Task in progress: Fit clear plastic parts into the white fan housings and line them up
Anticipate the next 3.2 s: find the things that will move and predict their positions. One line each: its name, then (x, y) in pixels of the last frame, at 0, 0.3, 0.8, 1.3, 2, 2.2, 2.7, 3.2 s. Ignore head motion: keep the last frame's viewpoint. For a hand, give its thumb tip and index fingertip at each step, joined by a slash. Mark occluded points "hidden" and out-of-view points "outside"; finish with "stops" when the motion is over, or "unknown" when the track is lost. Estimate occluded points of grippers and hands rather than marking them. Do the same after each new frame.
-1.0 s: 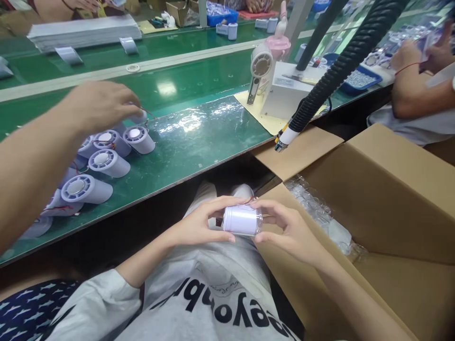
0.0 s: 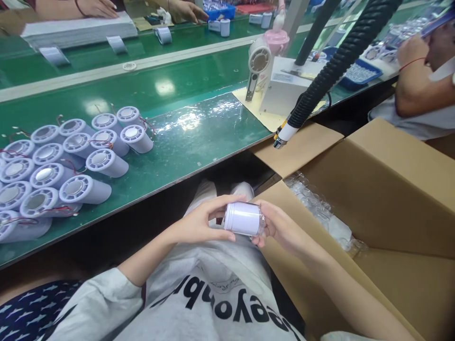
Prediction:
white fan housing with wires: (242, 218) (251, 187) (265, 163) (257, 180) (253, 198) (252, 204) (250, 206) (251, 215)
clear plastic sleeve: (253, 220) (260, 195) (273, 169) (274, 183) (266, 199) (264, 205) (260, 207) (257, 214)
left hand: (237, 243)/(248, 196) (247, 194)/(252, 165) (266, 163)/(274, 147) (251, 190)/(265, 172) (244, 218)/(264, 181) (246, 223)/(265, 185) (248, 218)/(254, 185) (243, 232)/(256, 189)
right hand: (258, 202)/(251, 215) (268, 181)/(255, 186) (283, 158)/(267, 164) (285, 169)/(270, 181) (267, 179)/(253, 198) (266, 186)/(252, 211) (261, 230)/(259, 193) (260, 231)/(254, 201)

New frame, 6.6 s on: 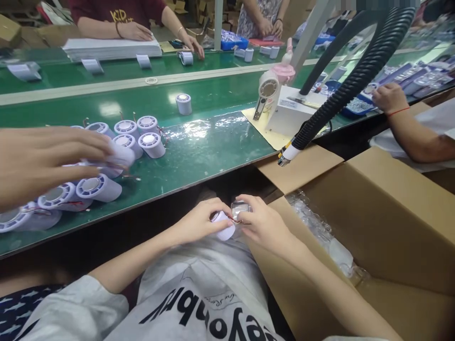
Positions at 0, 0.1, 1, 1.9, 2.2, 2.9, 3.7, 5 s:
white fan housing with wires: (223, 225) (224, 220) (227, 217) (228, 220) (228, 222) (231, 230) (233, 231) (212, 207)
clear plastic sleeve: (241, 211) (241, 215) (237, 218) (238, 223) (239, 225) (243, 231) (245, 233) (300, 244)
left hand: (232, 222)/(234, 219) (234, 225)/(232, 211) (230, 237)/(235, 204) (228, 237)/(232, 203) (227, 238)/(233, 204) (227, 255)/(240, 210) (225, 257)/(241, 213) (207, 197)/(213, 199)
right hand: (241, 225)/(237, 223) (234, 230)/(240, 229) (243, 219)/(243, 223) (239, 237)/(235, 217) (241, 241)/(239, 220) (245, 235)/(242, 219) (247, 210)/(242, 233) (333, 242)/(318, 251)

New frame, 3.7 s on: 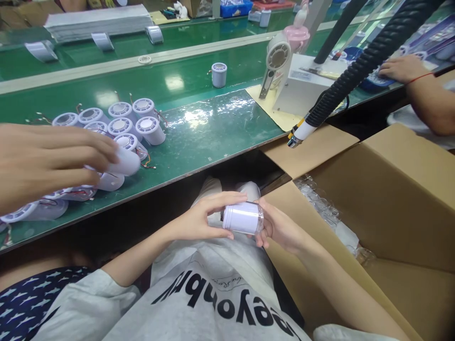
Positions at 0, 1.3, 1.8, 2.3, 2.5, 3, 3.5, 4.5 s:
white fan housing with wires: (241, 217) (211, 193) (256, 209) (233, 198) (233, 191) (250, 206) (242, 209) (251, 202)
clear plastic sleeve: (252, 219) (312, 228) hidden hidden hidden hidden hidden hidden
clear plastic sleeve: hidden hidden hidden hidden hidden (274, 199) (259, 193) (263, 203)
left hand: (233, 243)/(248, 198) (211, 183)/(218, 185) (260, 203)/(261, 201) (235, 187)/(238, 186) (236, 181)/(236, 182) (263, 191)/(260, 201) (250, 194)/(250, 202) (251, 218)/(258, 185)
right hand: (255, 195)/(249, 218) (350, 226)/(330, 235) outside (323, 201)/(325, 202) (322, 196)/(323, 197) (283, 209)/(267, 191) (267, 206)/(253, 202) (262, 219)/(260, 198)

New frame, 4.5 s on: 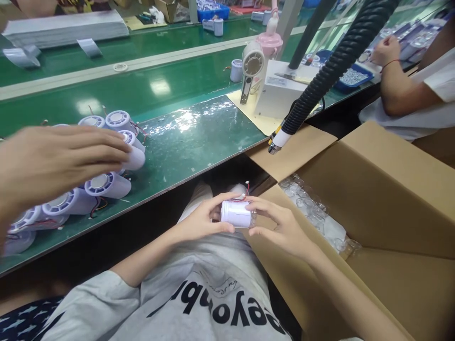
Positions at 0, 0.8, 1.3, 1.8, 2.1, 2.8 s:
white fan housing with wires: (235, 214) (238, 222) (239, 223) (239, 224) (237, 222) (238, 225)
clear plastic sleeve: (247, 215) (249, 223) (251, 224) (251, 225) (246, 223) (244, 227)
left hand: (236, 232)/(242, 196) (235, 248)/(246, 203) (236, 249)/(247, 205) (236, 245)/(245, 209) (234, 237)/(240, 201) (232, 240)/(237, 197)
right hand: (247, 231)/(244, 210) (253, 219)/(248, 210) (254, 201)/(246, 220) (257, 200)/(238, 234) (249, 243)/(246, 217) (249, 237)/(238, 211)

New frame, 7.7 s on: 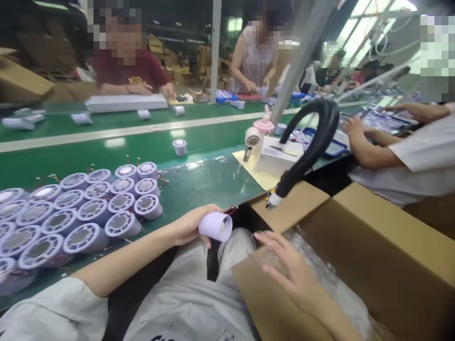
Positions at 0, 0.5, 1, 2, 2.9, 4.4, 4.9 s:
white fan housing with wires: (215, 225) (243, 253) (245, 256) (247, 269) (248, 272) hidden (179, 142)
clear plastic sleeve: (270, 258) (256, 254) (256, 260) (259, 271) (260, 274) hidden hidden
left hand: (215, 207)/(222, 216) (247, 276)/(251, 242) (246, 271)/(250, 236) (243, 300)/(256, 248) (242, 301)/(257, 255) unknown
right hand: (265, 260)/(254, 239) (258, 252)/(258, 266) (257, 276)/(252, 249) (263, 282)/(256, 254) (262, 250)/(251, 279) unknown

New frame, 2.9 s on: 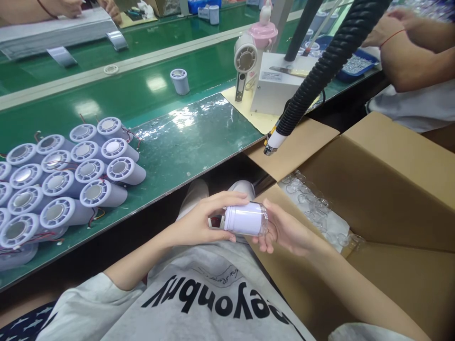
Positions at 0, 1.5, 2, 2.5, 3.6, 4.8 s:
white fan housing with wires: (243, 219) hidden (131, 75) stops
white fan housing with wires: (114, 129) hidden (115, 135) (198, 179) (234, 200) (238, 211)
clear plastic sleeve: hidden hidden hidden (256, 208) (244, 201) (249, 212)

